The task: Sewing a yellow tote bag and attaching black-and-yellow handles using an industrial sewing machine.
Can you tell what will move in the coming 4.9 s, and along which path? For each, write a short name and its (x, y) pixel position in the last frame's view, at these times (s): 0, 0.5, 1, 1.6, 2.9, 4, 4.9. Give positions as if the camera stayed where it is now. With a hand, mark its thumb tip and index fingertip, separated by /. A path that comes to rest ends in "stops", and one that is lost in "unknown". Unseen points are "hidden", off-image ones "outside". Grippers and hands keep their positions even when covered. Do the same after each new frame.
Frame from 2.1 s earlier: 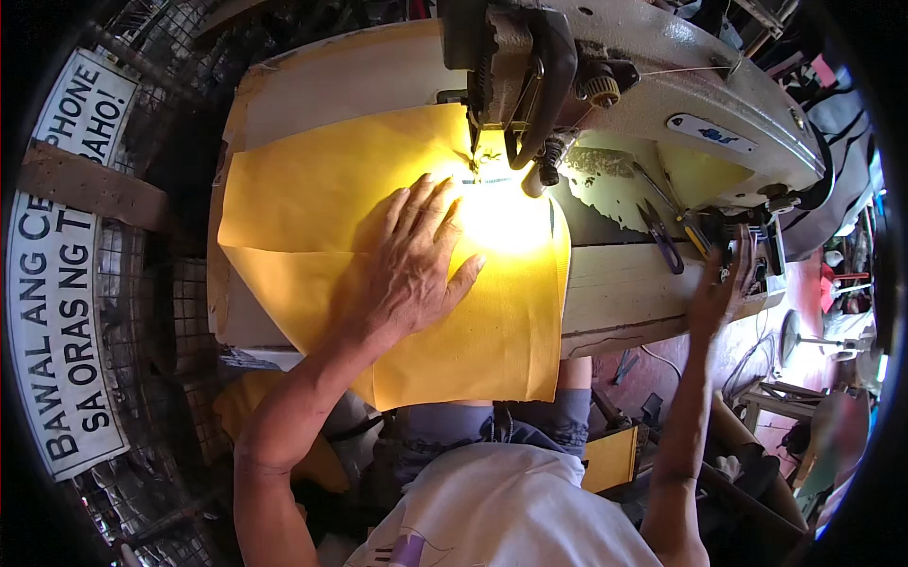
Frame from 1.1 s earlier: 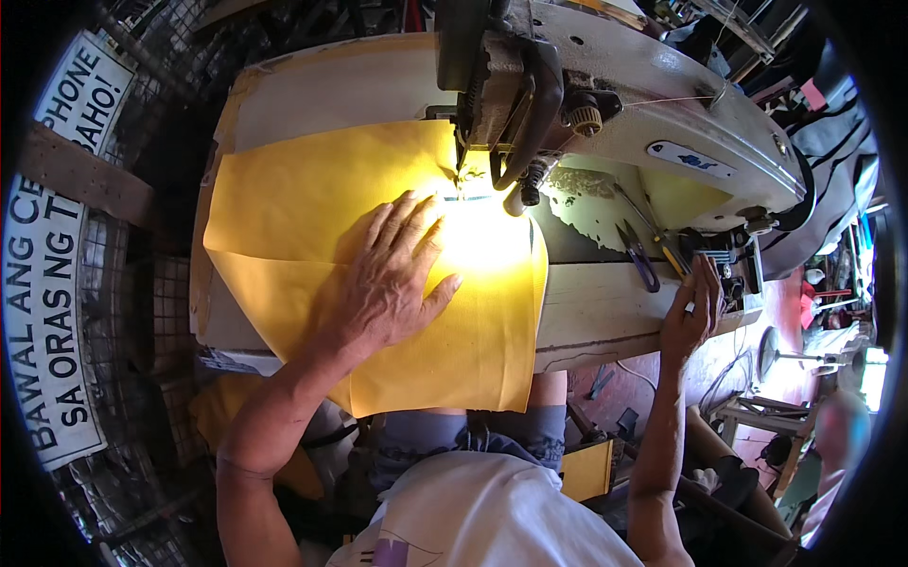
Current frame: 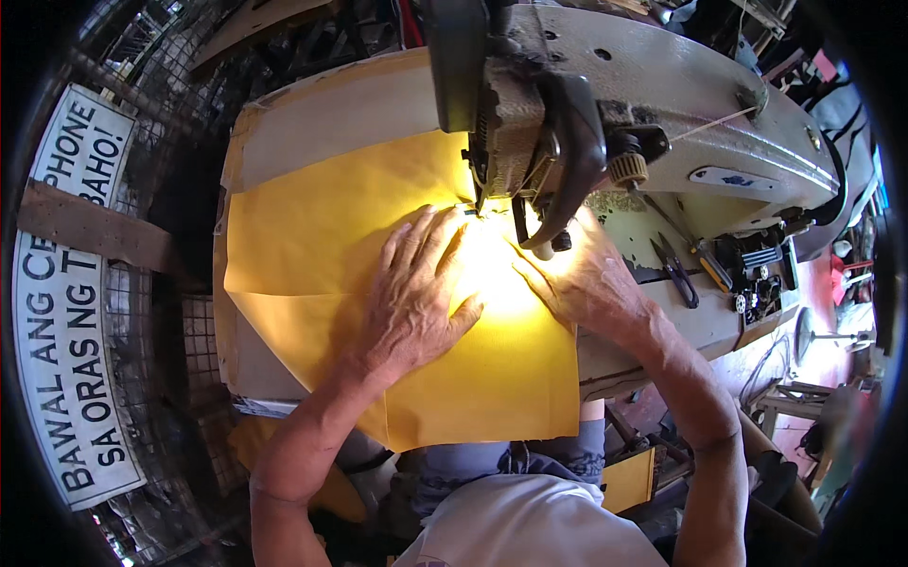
yellow fabric bag panel: (404, 288) (408, 288) (405, 285) (405, 289) (398, 291) (387, 236) (400, 261)
yellow strap with black stripe: hidden hidden hidden hidden (523, 435) (523, 435) (629, 257)
left hand: (476, 296)/(468, 227) (482, 289)/(467, 222) (478, 286)/(465, 217) (480, 292)/(466, 224) (453, 245)/(462, 185) (463, 169)/(461, 147) (414, 206)/(411, 180)
right hand: (539, 275)/(528, 256) (731, 276)/(758, 249) (731, 284)/(750, 258) (739, 279)/(754, 253) (829, 191)/(836, 175) (780, 259)/(811, 239) (657, 332)/(679, 298)

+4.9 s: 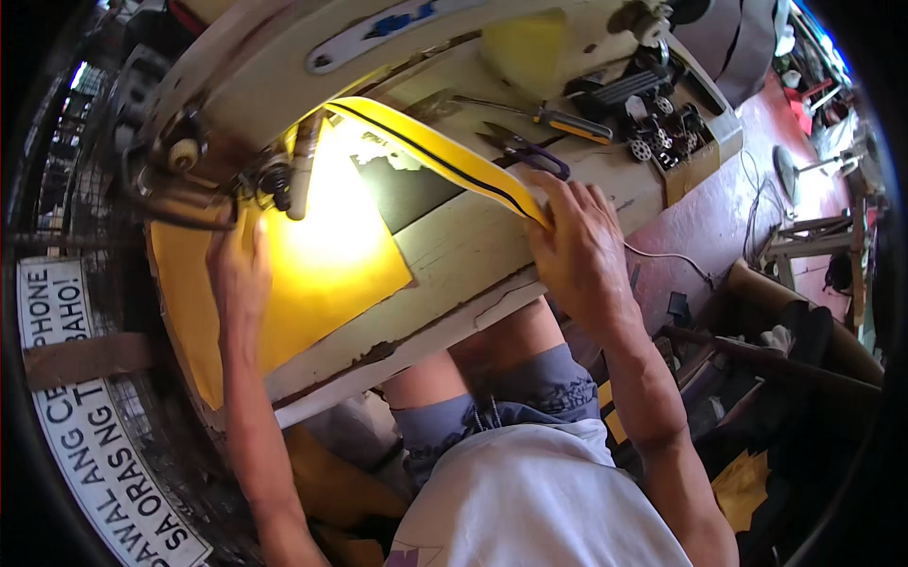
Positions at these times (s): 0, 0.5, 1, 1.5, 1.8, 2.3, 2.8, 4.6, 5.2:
yellow fabric bag panel: (284, 269) (261, 264) stops
yellow strap with black stripe: (454, 163) (489, 78) (465, 116) (424, 107) (400, 101) (410, 101) (429, 105) (421, 106) (432, 91)
left hand: (256, 223)/(250, 203) (532, 246)/(491, 176) (392, 359)/(402, 353) (377, 310)/(376, 279) (369, 312)/(366, 295) (372, 323)/(372, 304) (372, 330)/(365, 312) (373, 301)/(355, 291) (384, 319)/(375, 295)
right hand: (540, 224)/(543, 176) (500, 81)/(501, 79) (485, 73)/(488, 65) (408, 273)/(389, 248) (419, 253)/(402, 230) (411, 332)/(404, 313) (411, 334)/(405, 318) (427, 346)/(401, 302) (406, 309)/(391, 292)

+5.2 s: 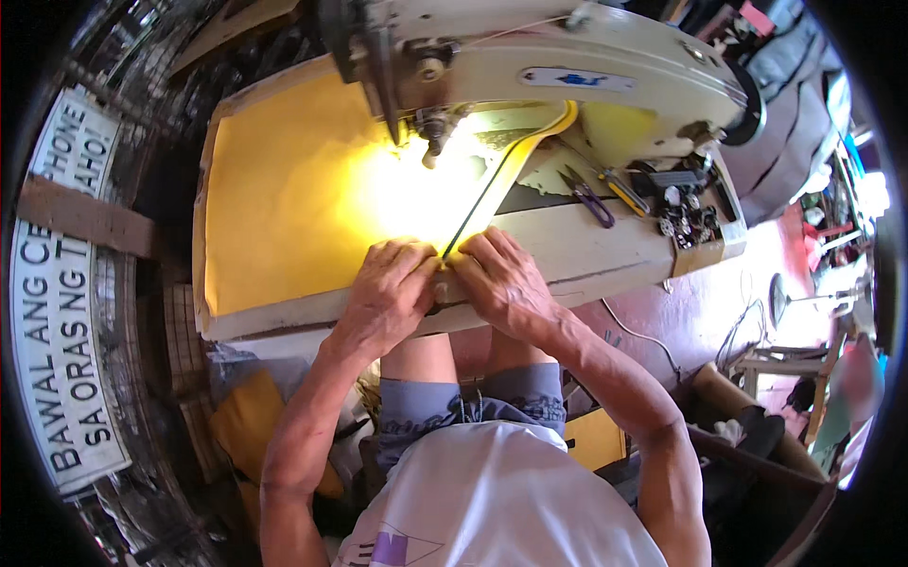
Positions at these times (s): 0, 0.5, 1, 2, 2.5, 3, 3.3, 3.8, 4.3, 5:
yellow strap with black stripe: (550, 128) (545, 141) (572, 136) (564, 137) (545, 143) (543, 143) (529, 148) (533, 143) (536, 145) (528, 145)
left hand: (435, 285)/(437, 261) (347, 214)/(349, 217) (375, 201)/(376, 198) (417, 205)/(419, 207) (407, 185)/(406, 191) (397, 189)/(380, 189) (397, 179)/(385, 176) (401, 181)/(395, 176) (395, 182)/(391, 179) (397, 180)/(376, 180)
right hand: (459, 282)/(454, 263) (479, 203)/(485, 160) (492, 170)/(483, 138) (450, 242)/(427, 219) (453, 218)/(425, 195) (443, 199)/(433, 187) (446, 198)/(438, 186) (438, 199)/(427, 185) (438, 196)/(433, 184) (427, 215)/(410, 191)

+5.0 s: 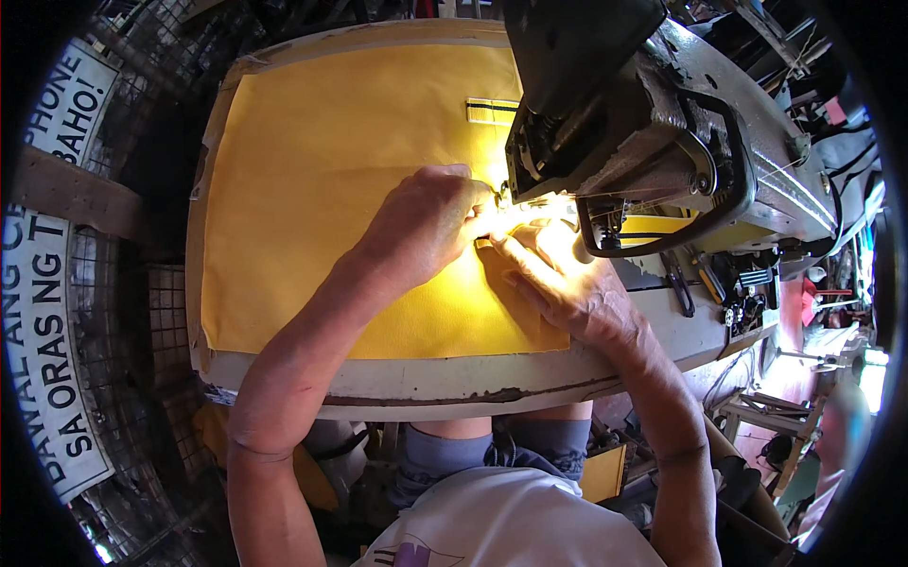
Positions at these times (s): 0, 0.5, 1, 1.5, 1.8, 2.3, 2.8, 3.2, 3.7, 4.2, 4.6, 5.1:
yellow fabric bag panel: (380, 201) (380, 201) (378, 205) (384, 217) (386, 213) (387, 205) (390, 205) (393, 205) (386, 208) (393, 204) (387, 184) (387, 185)
yellow strap with black stripe: (660, 230) (667, 229) (670, 238) (700, 244) (700, 243) (702, 236) (702, 233) (702, 236) (709, 237) (703, 233) (463, 27) (463, 27)
left hand: (482, 220)/(457, 216) (428, 161)/(434, 138) (454, 277)/(477, 237) (467, 304)/(480, 251) (476, 311)/(476, 249) (478, 299)/(477, 236) (479, 297)/(476, 235) (474, 297)/(475, 232) (471, 297)/(478, 234) (470, 296)/(474, 237) (467, 269)/(481, 209) (465, 264)/(481, 205)
right hand: (518, 277)/(505, 245) (501, 295)/(495, 245) (508, 289)/(497, 252) (524, 278)/(515, 245) (528, 257)/(528, 231) (529, 251)/(530, 229) (532, 247)/(532, 227) (533, 247)/(534, 228) (539, 250)/(528, 232) (547, 259)/(536, 246) (599, 268)/(602, 254) (826, 163)/(827, 147)

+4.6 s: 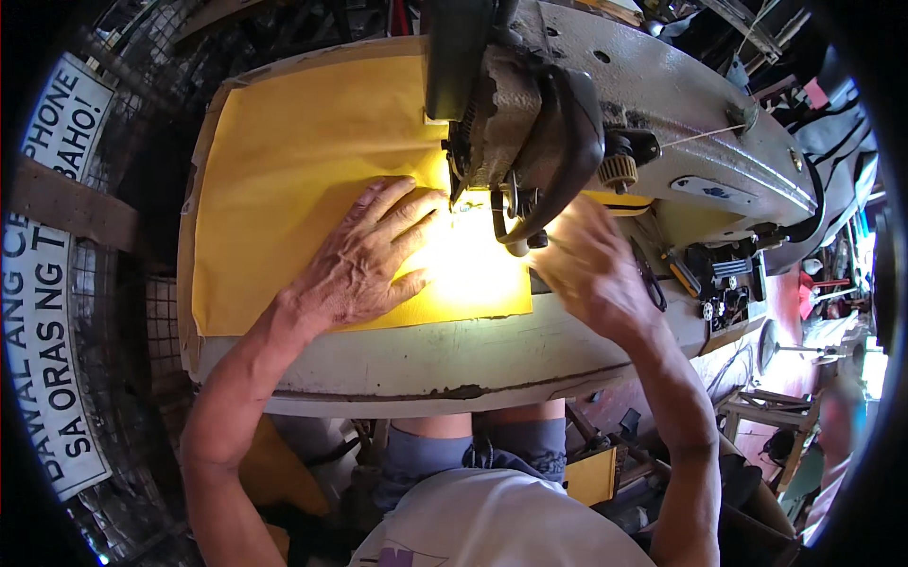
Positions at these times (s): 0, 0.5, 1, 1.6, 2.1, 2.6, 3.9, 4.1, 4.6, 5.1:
yellow fabric bag panel: (355, 196) (354, 197) (357, 198) (341, 247) (405, 304) (401, 303) (407, 292) (406, 288) (401, 287) (407, 293)
black sewing machine handwheel: (812, 213) (811, 204) (819, 194) (810, 194) (812, 212) (812, 212) (812, 212) (811, 211) (812, 206) (806, 195)
left hand: (427, 272)/(438, 215) (427, 267)/(439, 211) (425, 270)/(437, 213) (453, 271)/(435, 209) (442, 271)/(433, 231) (405, 243)/(429, 225) (434, 268)/(452, 226) (433, 263)/(447, 218) (430, 252)/(441, 211) (428, 248)/(439, 208)
right hand: (557, 266)/(558, 251) (807, 147)/(807, 130) (821, 175)/(818, 148) (818, 222)/(802, 211) (671, 283)/(678, 272) (480, 266)/(467, 242) (674, 268)/(676, 243) (826, 194)/(826, 164) (799, 256)/(802, 238) (803, 217)/(798, 207)

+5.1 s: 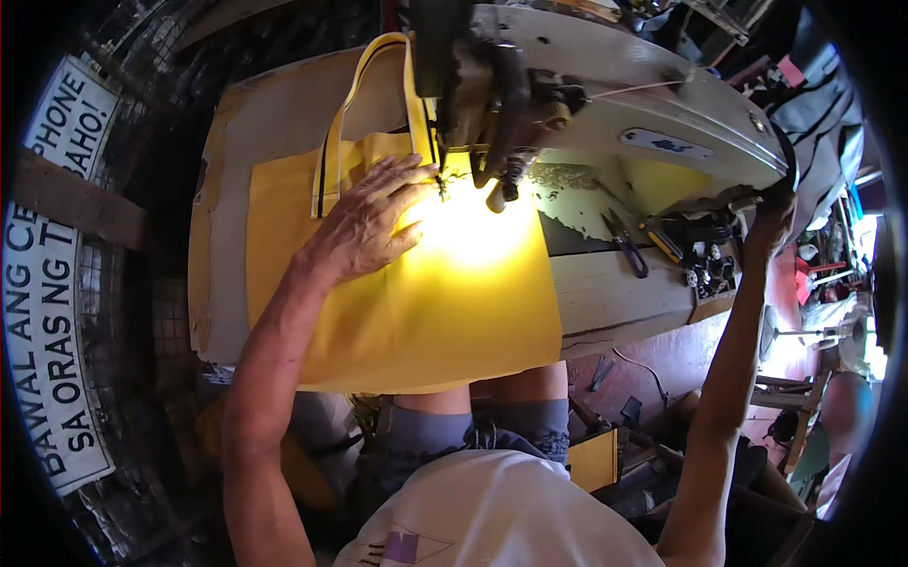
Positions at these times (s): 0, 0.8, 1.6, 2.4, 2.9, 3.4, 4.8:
yellow fabric bag panel: (404, 266) (402, 268) (416, 289) (524, 260) (529, 256) (527, 252) (499, 256)
purple thread snips: (627, 247) (629, 244) (659, 271) stops
left hand: (422, 225)/(431, 188) (409, 213)/(419, 154) (406, 217)/(426, 181) (474, 262)/(442, 210) (472, 252)/(443, 197) (469, 251)/(435, 190) (414, 174)/(428, 139)
right hand: (783, 188)/(778, 180) (631, 250)/(635, 238) (514, 392)/(515, 359) (656, 210)/(665, 172) (798, 140)/(800, 122) (776, 131)/(769, 115) (600, 318)/(614, 289)

